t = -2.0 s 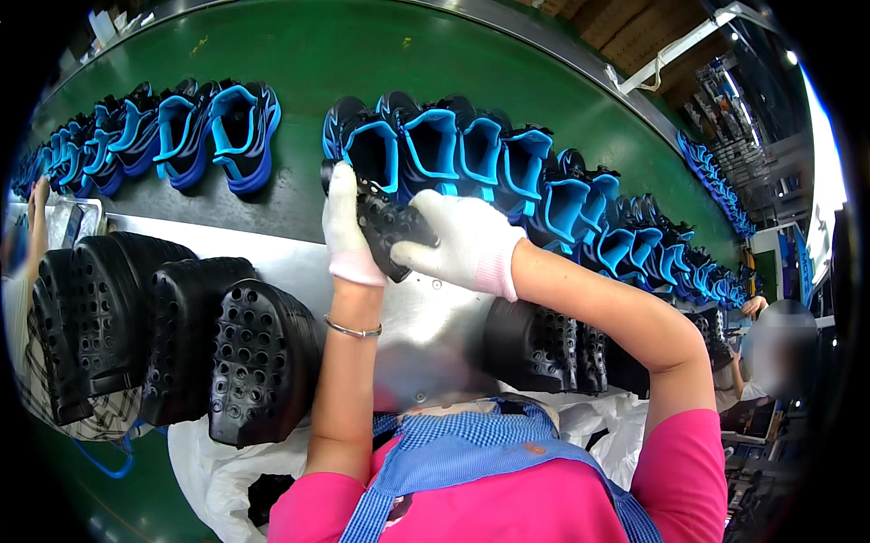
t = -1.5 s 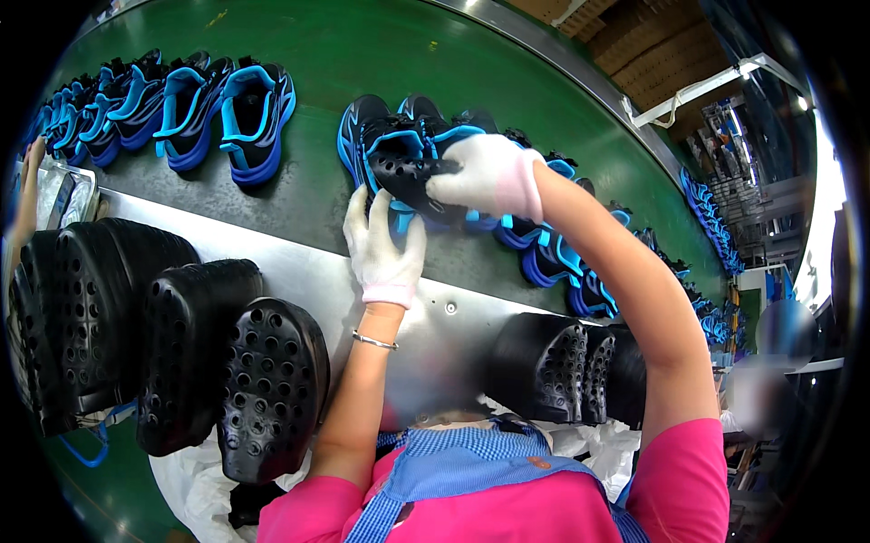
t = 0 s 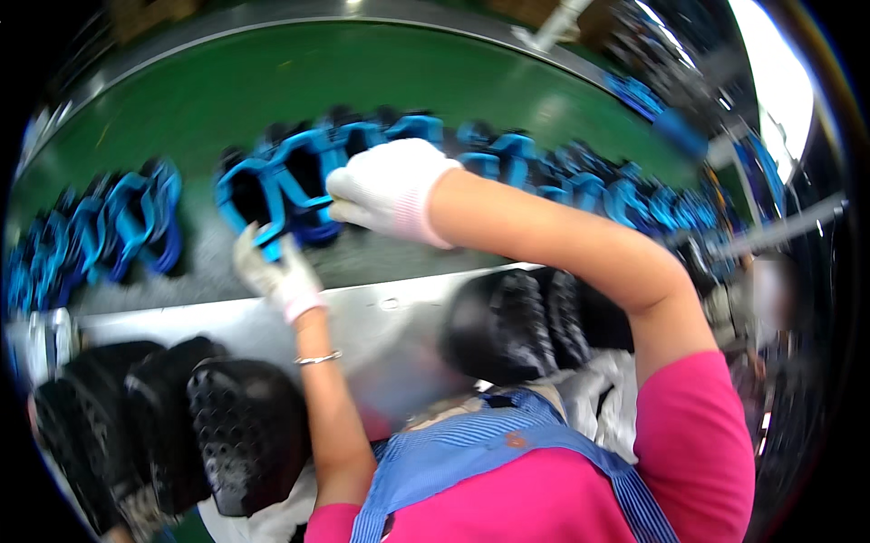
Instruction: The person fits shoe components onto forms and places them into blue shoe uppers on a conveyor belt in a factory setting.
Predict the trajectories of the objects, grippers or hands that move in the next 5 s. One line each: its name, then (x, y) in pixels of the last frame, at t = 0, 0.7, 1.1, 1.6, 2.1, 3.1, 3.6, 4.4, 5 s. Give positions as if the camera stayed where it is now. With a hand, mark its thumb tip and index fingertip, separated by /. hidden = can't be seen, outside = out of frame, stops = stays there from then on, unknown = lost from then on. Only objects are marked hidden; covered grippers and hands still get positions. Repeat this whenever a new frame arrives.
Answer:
black perforated shoe form: hidden (691, 267) (692, 268) (632, 213) (344, 236) (278, 180) hidden hidden hidden
blue and black sneaker: (253, 201) hidden hidden hidden (218, 212) stops
blue and black sneaker: (306, 183) (306, 183) (306, 183) (306, 183) (306, 183) (268, 181) (277, 178) stops
blue and black sneaker: (344, 167) (344, 167) (344, 167) (344, 167) (344, 167) hidden hidden (332, 155) (370, 174)
blue and black sneaker: (400, 164) (400, 164) (400, 164) (400, 164) (400, 164) hidden hidden (391, 147) (397, 166)
left hand: (286, 238)/(256, 226) (265, 250)/(226, 239) (292, 245)/(263, 222) (396, 222)/(368, 189) (328, 231)/(349, 212) (317, 222)/(289, 202) (316, 225)/(287, 207) (369, 203)/(346, 175) (400, 212)/(391, 220)
right hand: (345, 212)/(364, 203) (695, 290)/(707, 274) (695, 290)/(707, 277) (654, 264)/(672, 224) (390, 261)/(400, 219) (279, 173)/(308, 163) (294, 193)/(288, 181) (389, 205)/(404, 190) (486, 217)/(478, 194)

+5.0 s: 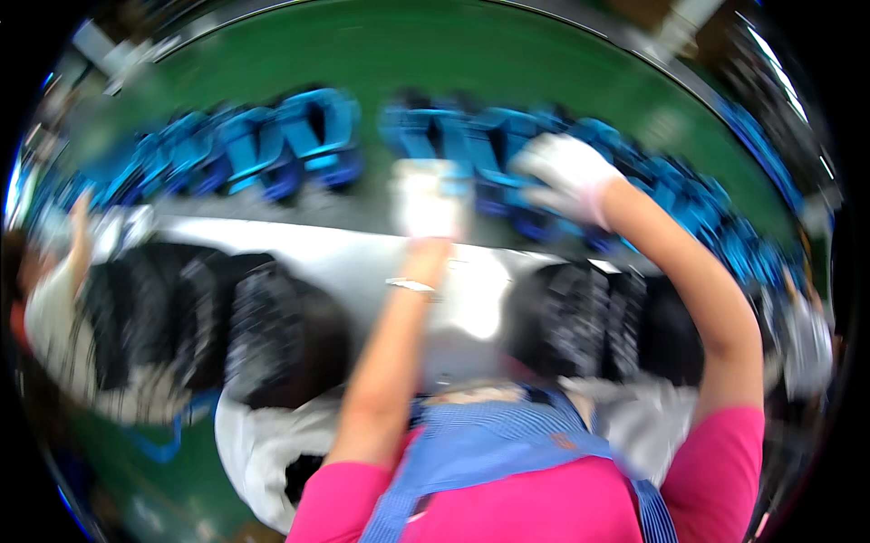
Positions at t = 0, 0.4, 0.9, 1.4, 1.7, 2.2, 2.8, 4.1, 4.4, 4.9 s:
black perforated shoe form: hidden hidden hidden hidden (732, 316) (763, 308) (480, 219) (538, 241) (539, 249) (547, 256)
black perforated shoe form: (760, 330) (760, 330) (744, 320) (745, 317) (738, 315) (770, 307) (484, 210) (540, 232) (541, 240) (550, 247)
blue and black sneaker: (415, 136) (409, 151) (410, 150) (413, 150) (408, 150) (406, 152) (404, 165) stops
left hand: (445, 180)/(436, 187) (406, 182)/(391, 156) (399, 184)/(385, 155) (412, 192)/(397, 164) (407, 193)/(392, 164) (392, 188)/(374, 163) (426, 203)/(449, 194) (487, 232)/(502, 230) (495, 237)/(507, 241) (497, 240)/(514, 244)
right hand: (531, 195)/(527, 169) (788, 288)/(788, 275) (736, 357)/(754, 335) (735, 359)/(754, 338) (732, 360)/(750, 338) (757, 354)/(775, 330) (543, 266)/(541, 216) (593, 285)/(593, 246) (597, 288)/(592, 255) (603, 295)/(604, 259)

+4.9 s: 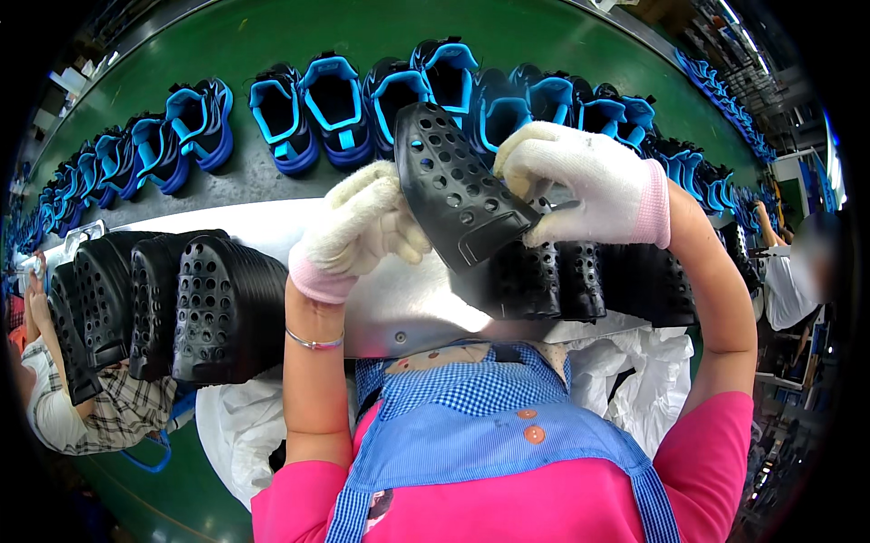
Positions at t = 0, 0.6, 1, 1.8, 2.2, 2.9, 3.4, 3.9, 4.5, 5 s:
black perforated shoe form: (451, 193) (394, 193) (373, 170) (442, 153) (437, 130) (385, 148) (426, 134) (396, 110) (289, 115) hidden
black perforated shoe form: (459, 183) (456, 183) (734, 206) (714, 266) hidden hidden hidden hidden hidden hidden
blue and black sneaker: (283, 118) (283, 118) (283, 118) (283, 118) (283, 118) (283, 118) (248, 102) (283, 102) (268, 123) (270, 123)
blue and black sneaker: (336, 110) (336, 110) (336, 110) (336, 110) (336, 110) (336, 110) (336, 110) (346, 96) hidden hidden
left hand: (383, 181)/(413, 186) (356, 188)/(374, 189) (325, 182)/(345, 151) (384, 160)/(407, 140) (377, 153)/(390, 136) (327, 105)/(347, 106) (279, 115)/(269, 122) (333, 109)/(319, 122) (322, 154)/(294, 140) (323, 156)/(292, 142)
right hand: (535, 236)/(529, 189) (529, 232)/(520, 191) (748, 266)/(762, 242) (741, 287)/(746, 256) (469, 195)/(475, 120) (401, 171)/(433, 153) (454, 149)/(482, 145) (425, 123)/(454, 117) (293, 114)/(327, 100) (297, 129)/(303, 120)

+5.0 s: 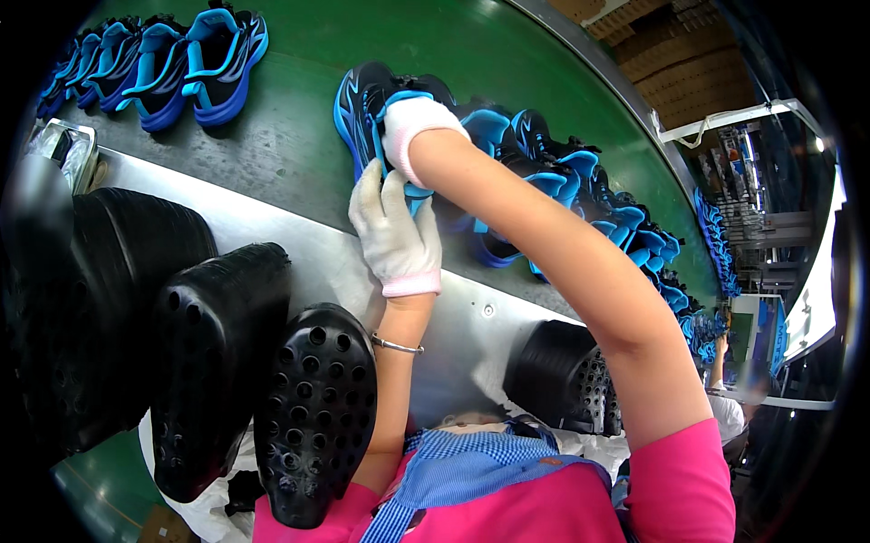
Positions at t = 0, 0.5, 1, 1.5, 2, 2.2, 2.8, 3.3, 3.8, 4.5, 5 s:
black perforated shoe form: hidden hidden hidden hidden (701, 378) (701, 378) (702, 384) (732, 382) (596, 295) (481, 165) hidden
blue and black sneaker: (383, 129) (378, 130) (351, 100) stops
blue and black sneaker: hidden hidden (460, 139) (451, 145) hidden hidden hidden hidden (564, 221) (453, 125) (420, 122)
left hand: (421, 201)/(399, 168) (412, 202)/(383, 174) (442, 195)/(410, 162) (462, 193)/(439, 159) (405, 157)/(385, 153) (409, 147)/(383, 129) (388, 169)/(356, 138) (417, 179)/(379, 144) (609, 299)/(594, 242) (465, 202)/(430, 168) (468, 201)/(427, 172)
right hand: (392, 145)/(398, 135) (404, 165)/(398, 147) (481, 377)/(463, 354) (503, 502)/(492, 493) (640, 415)/(639, 405) (707, 408)/(710, 401) (688, 400)/(700, 391) (715, 396)/(730, 390) (625, 342)/(640, 304) (519, 200)/(533, 196) (425, 140)/(424, 133)

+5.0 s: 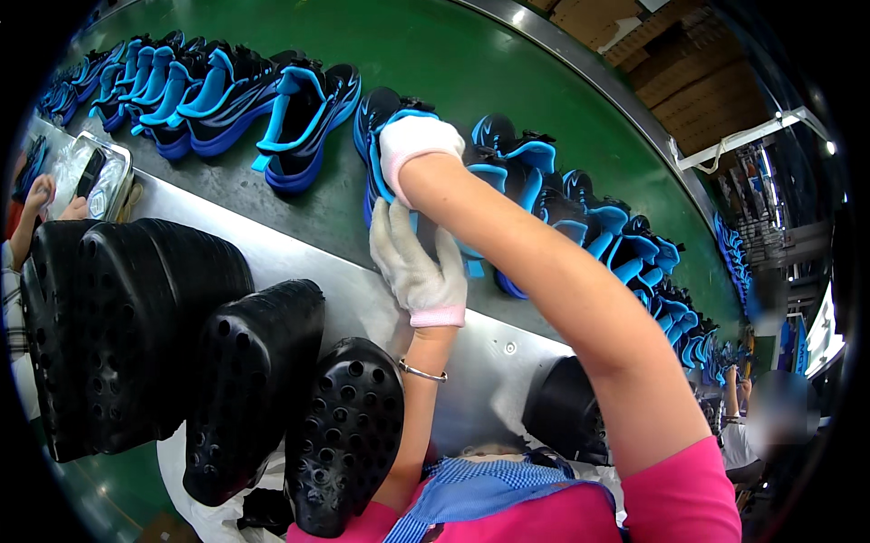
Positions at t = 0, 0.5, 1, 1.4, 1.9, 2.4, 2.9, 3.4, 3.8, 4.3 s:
black perforated shoe form: (700, 426) (700, 426) (700, 426) (700, 426) (698, 425) (697, 425) (708, 431) (700, 364) (540, 334) (504, 276)
blue and black sneaker: hidden hidden (469, 192) (470, 213) (480, 214) (494, 220) (488, 220) (492, 193) stops
left hand: (445, 227)/(396, 196) (441, 220)/(392, 194) (476, 239)/(449, 211) (477, 253)/(460, 237) (491, 241)/(466, 208) (495, 249)/(466, 208) (488, 254)/(466, 215) (575, 288)/(561, 241) (536, 284)/(546, 275) (468, 230)/(475, 221)
right hand: (402, 165)/(403, 158) (404, 175)/(396, 160) (493, 167)/(504, 169) (515, 233)/(508, 221) (724, 381)/(724, 369) (690, 458)/(705, 444) (694, 465)/(709, 453) (701, 418)/(718, 399) (589, 381)/(592, 333) (546, 317)/(560, 292)

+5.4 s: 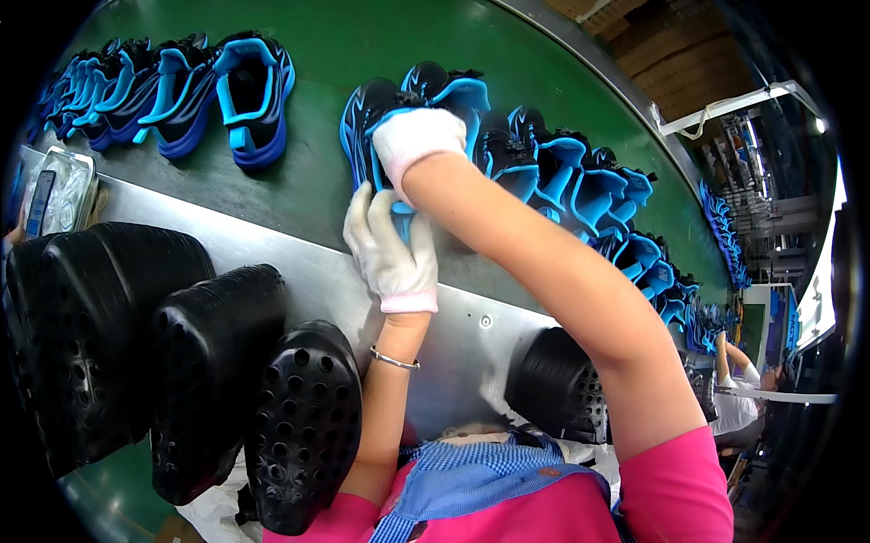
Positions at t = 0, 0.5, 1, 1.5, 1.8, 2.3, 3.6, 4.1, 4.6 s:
black perforated shoe form: (724, 408) (724, 408) (724, 408) (719, 407) (741, 409) (601, 319) (447, 189) hidden hidden
blue and black sneaker: (378, 143) (381, 148) hidden hidden hidden (320, 121) stops
blue and black sneaker: (449, 102) (449, 102) (449, 102) (449, 102) (449, 102) (449, 102) (394, 152) (396, 143) (384, 141)
left hand: (421, 212)/(388, 190) (395, 196)/(374, 180) (344, 153)/(292, 135) (421, 197)/(391, 153) (444, 207)/(416, 167) (602, 309)/(605, 261) (416, 214)/(397, 191) (422, 215)/(399, 190) (411, 210)/(385, 189)
right hand: (411, 175)/(405, 162) (536, 226)/(545, 220) (711, 418)/(717, 413) (696, 412)/(709, 405) (715, 414)/(731, 409) (619, 365)/(643, 324) (475, 187)/(505, 192) (411, 184)/(409, 172) (398, 172)/(393, 162)

